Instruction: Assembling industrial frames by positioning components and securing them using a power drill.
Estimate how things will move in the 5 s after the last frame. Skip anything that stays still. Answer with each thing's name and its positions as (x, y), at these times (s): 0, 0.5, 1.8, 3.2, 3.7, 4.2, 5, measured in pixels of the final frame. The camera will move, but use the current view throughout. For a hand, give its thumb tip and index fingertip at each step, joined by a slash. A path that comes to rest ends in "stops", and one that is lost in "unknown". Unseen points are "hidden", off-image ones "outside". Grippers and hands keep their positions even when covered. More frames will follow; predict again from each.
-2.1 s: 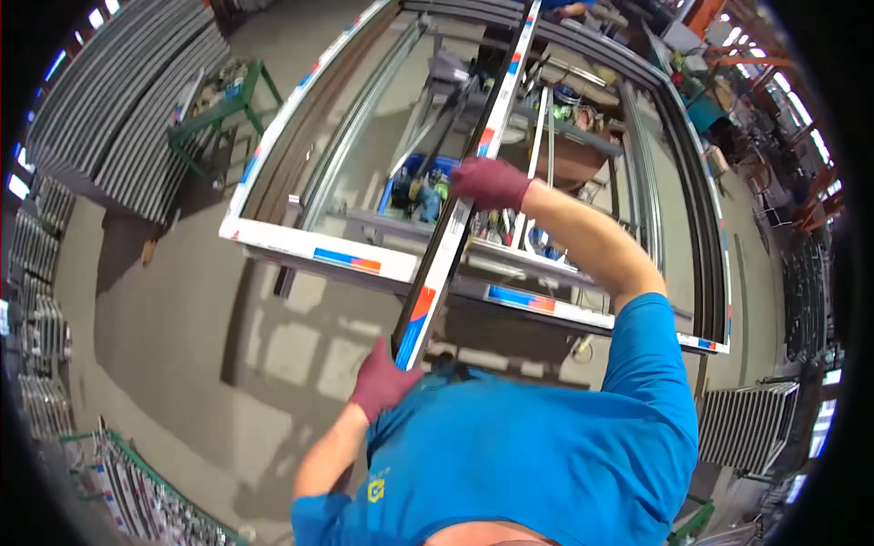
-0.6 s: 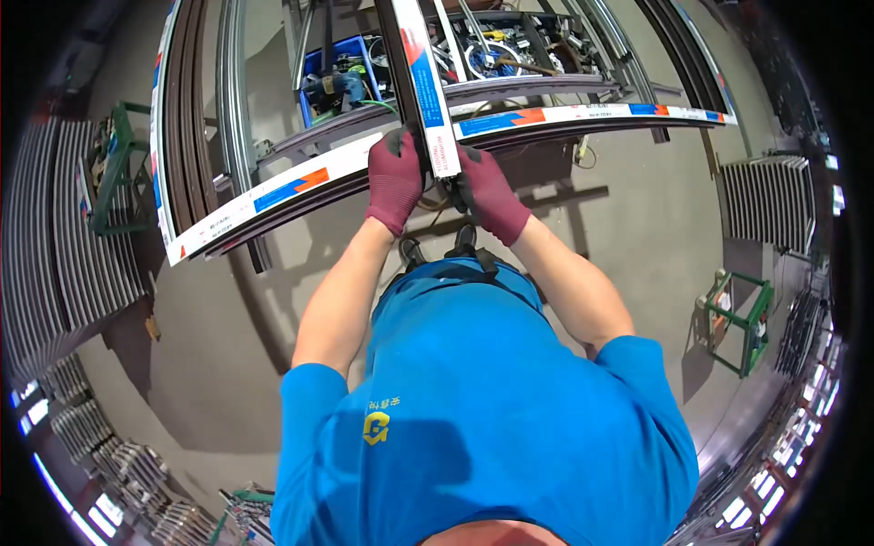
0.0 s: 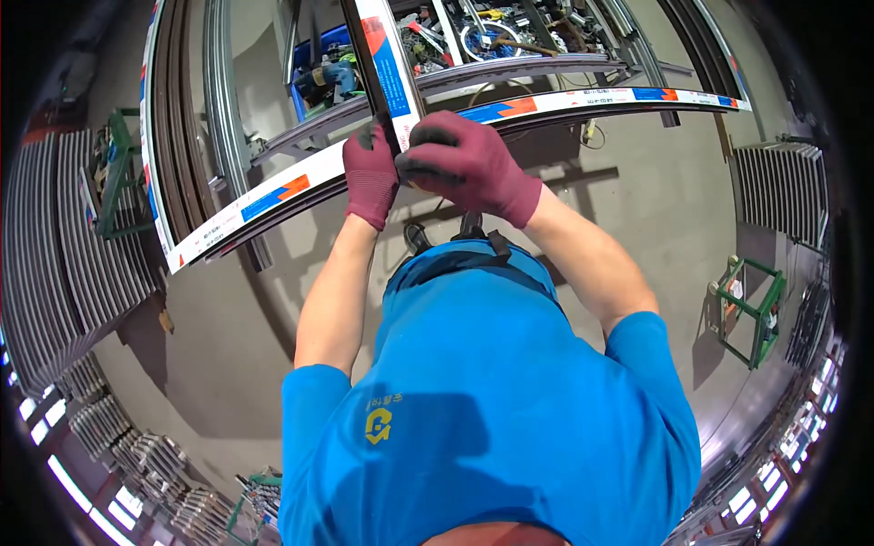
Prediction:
brown aluminium crossbar with white printed film: (385, 68) (378, 70) (406, 53) outside stops
pneumatic screwdriver with air hose: hidden hidden hidden (427, 45) (396, 77) (505, 72) hidden
left hand: (378, 123)/(387, 137) (374, 126)/(382, 136) (336, 150)/(321, 143) (449, 65)/(434, 61) (404, 88)/(385, 96) (486, 89)/(474, 74) (499, 69)/(491, 65)
right hand: (419, 173)/(406, 158) (434, 139)/(436, 143) (404, 81)/(409, 73) (549, 227)/(551, 231) (513, 234)/(515, 224) (532, 145)/(521, 139) (522, 215)/(517, 211)

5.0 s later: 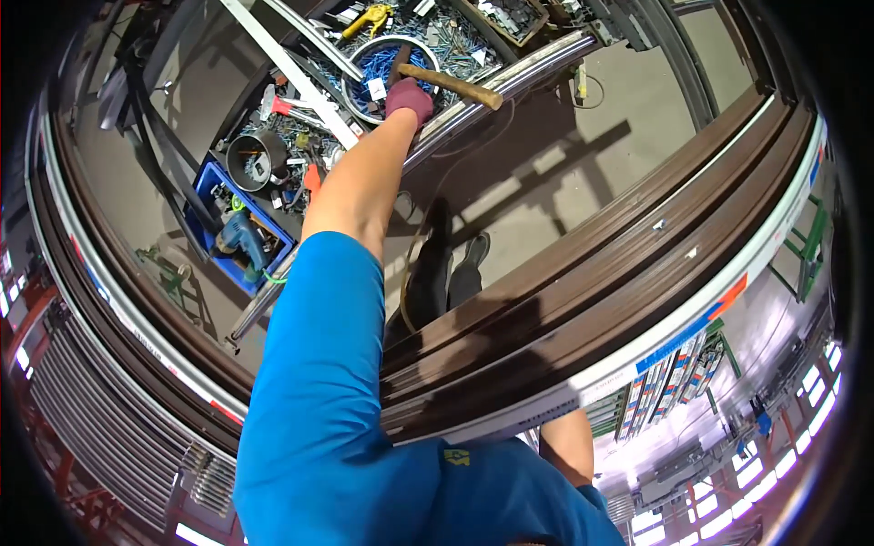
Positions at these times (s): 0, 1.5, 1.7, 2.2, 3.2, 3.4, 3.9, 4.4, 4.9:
pneumatic screwdriver with air hose: hidden (577, 345) (656, 391) (508, 517) (421, 514) (410, 505) (416, 482) (406, 471) (400, 467)
blue screw: hidden hidden hidden (435, 502) hidden hidden (363, 451) (350, 464) (349, 468)
left hand: (426, 94)/(414, 88) (397, 77)/(388, 69) (407, 60)/(411, 52) (427, 505)/(435, 501) (344, 480)/(359, 488) (339, 486)/(349, 490) (294, 474)/(311, 475) (337, 407)/(304, 366) (345, 416)/(303, 372)
right hand: (514, 307)/(509, 293) (579, 336)/(576, 326) (649, 387)/(654, 360) (508, 527)/(530, 485) (436, 518)/(444, 496) (418, 512)/(429, 487) (417, 495)/(432, 464) (412, 482)/(427, 463) (405, 478)/(419, 459)

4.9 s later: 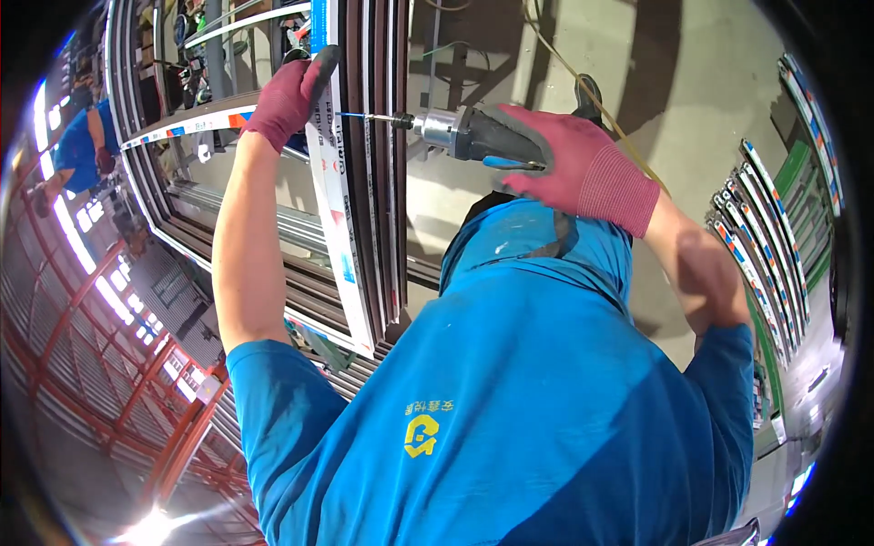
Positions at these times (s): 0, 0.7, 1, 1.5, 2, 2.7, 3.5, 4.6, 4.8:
pneumatic screwdriver with air hose: (478, 136) (447, 124) (436, 125) (488, 132) (472, 147) (490, 131) (469, 104) (441, 103) (451, 104)
blue screw: hidden hidden hidden hidden (352, 117) (373, 101) (382, 99) hidden hidden
left hand: (328, 55)/(314, 78) (334, 57)/(319, 77) (337, 62)/(320, 76) (282, 100)/(285, 76) (328, 117)/(327, 90) (400, 105)/(403, 84) (404, 123)/(382, 97) (333, 155)/(329, 153) (348, 124)/(340, 128)
right hand: (517, 180)/(501, 110) (483, 170)/(464, 94) (474, 174)/(457, 95) (542, 189)/(522, 104) (529, 204)/(512, 123) (535, 177)/(529, 107) (526, 148)/(504, 76) (501, 141)/(478, 75) (532, 140)/(519, 86)

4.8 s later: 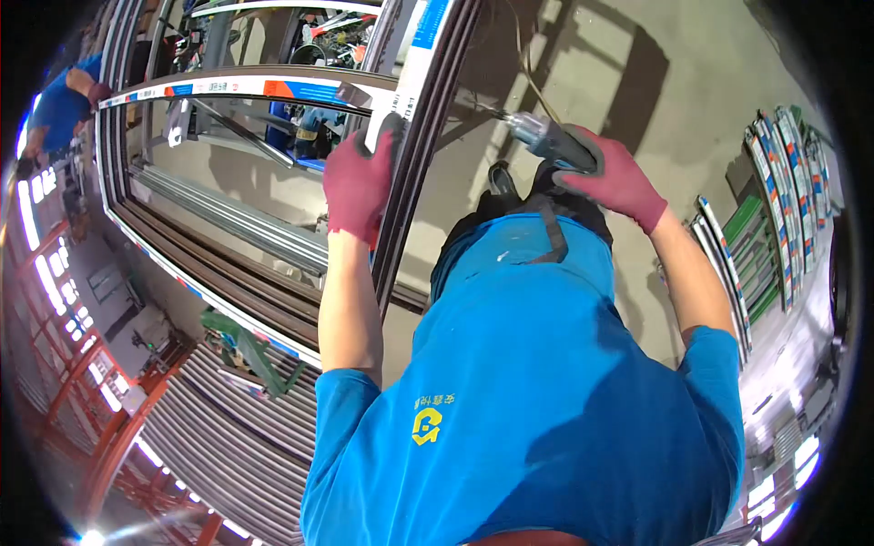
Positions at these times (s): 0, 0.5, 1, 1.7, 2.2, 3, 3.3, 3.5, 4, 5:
pneumatic screwdriver with air hose: (549, 141) (503, 76) (383, 79) hidden hidden (356, 58) stops
long gray cover strip: hidden hidden hidden hidden hidden (230, 116) (230, 116) (239, 130) (217, 134) (237, 336)
left hand: (390, 130)/(367, 134) (381, 138)/(379, 147) (372, 242)/(371, 249) (378, 218)/(376, 207) (311, 216)/(290, 207) (390, 191)/(376, 186) (319, 124)/(302, 134) (296, 122)/(286, 133) (264, 132)/(273, 127) (331, 334)/(303, 347)
right hand: (563, 182)/(556, 135) (493, 54)/(487, 68) (456, 78)/(441, 77) (544, 70)/(535, 64) (346, 159)/(306, 156) outside outside outside (287, 43)/(277, 36) (244, 300)/(254, 295)

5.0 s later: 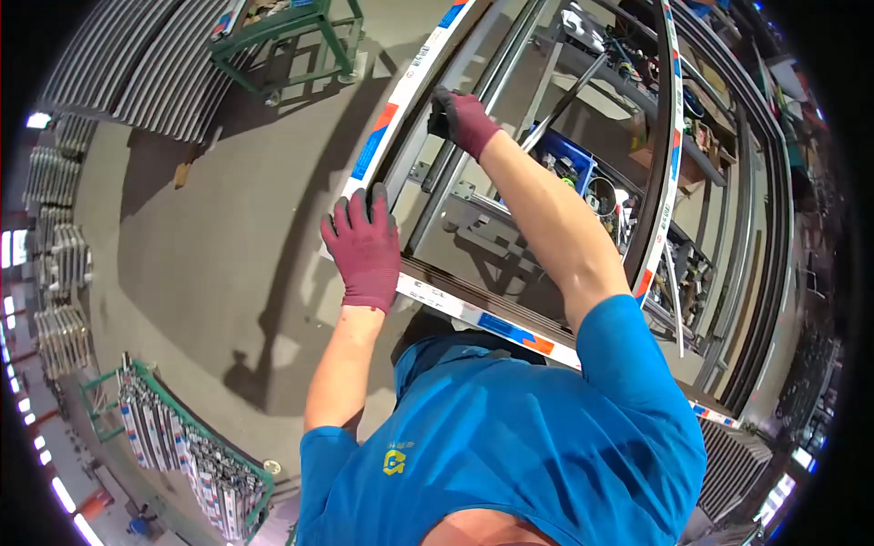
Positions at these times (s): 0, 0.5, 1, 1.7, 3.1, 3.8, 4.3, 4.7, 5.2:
long gray cover strip: (429, 102) (413, 98) (411, 112) (409, 115) (414, 102) (440, 56) (442, 66) stops
long gray cover strip: (567, 98) (567, 98) (567, 98) (567, 98) (567, 98) (554, 104) (553, 100) (541, 122) (575, 192)
left hand: (389, 226)/(378, 189) (373, 234)/(356, 196) (364, 237)/(349, 209) (372, 240)/(341, 204) (361, 229)/(352, 190) (347, 235)/(333, 198) (356, 225)/(343, 188) (399, 209)/(378, 147) (574, 193)/(571, 198)
right hand: (430, 89)/(433, 105) (422, 92)/(424, 103) (416, 89)/(417, 100) (417, 95)/(418, 115) (390, 68)/(443, 68) (524, 152)/(533, 154) (513, 155)/(518, 159) (511, 171)/(511, 171) (527, 307)/(534, 290)

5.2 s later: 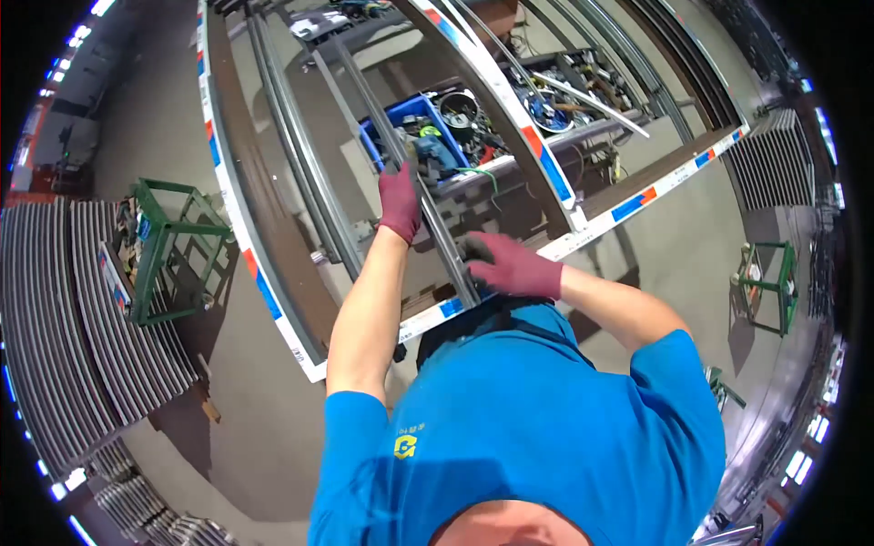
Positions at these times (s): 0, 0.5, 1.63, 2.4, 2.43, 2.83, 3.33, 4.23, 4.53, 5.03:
long gray cover strip: (399, 161) (477, 130) (474, 95) (458, 83) (458, 83) (458, 83) (458, 83) (458, 83) (458, 83) hidden
wooden-handled hammer: hidden (572, 104) (572, 104) (572, 104) (572, 104) (574, 118) (572, 111) (561, 68) (510, 305) (389, 472)
short aluminium profile block: hidden hidden hidden hidden hidden hidden (551, 124) (553, 95) (493, 325) (370, 461)
left hand: (410, 154)/(416, 157) (466, 105)/(459, 106) (517, 119)/(460, 109) (528, 144)/(474, 121) (529, 144)/(477, 117) (510, 161)/(464, 137) (517, 160)/(469, 142) (557, 156)/(493, 121) (539, 327)/(471, 304) (397, 464)/(343, 451)
right hand: (469, 268)/(462, 250) (570, 215)/(562, 194) (499, 100)/(499, 62) (526, 99)/(539, 90) (539, 106)/(555, 98) (539, 119)/(558, 107) (554, 127)/(554, 116) (567, 110)/(552, 76) (521, 321)/(502, 297) (402, 473)/(376, 443)

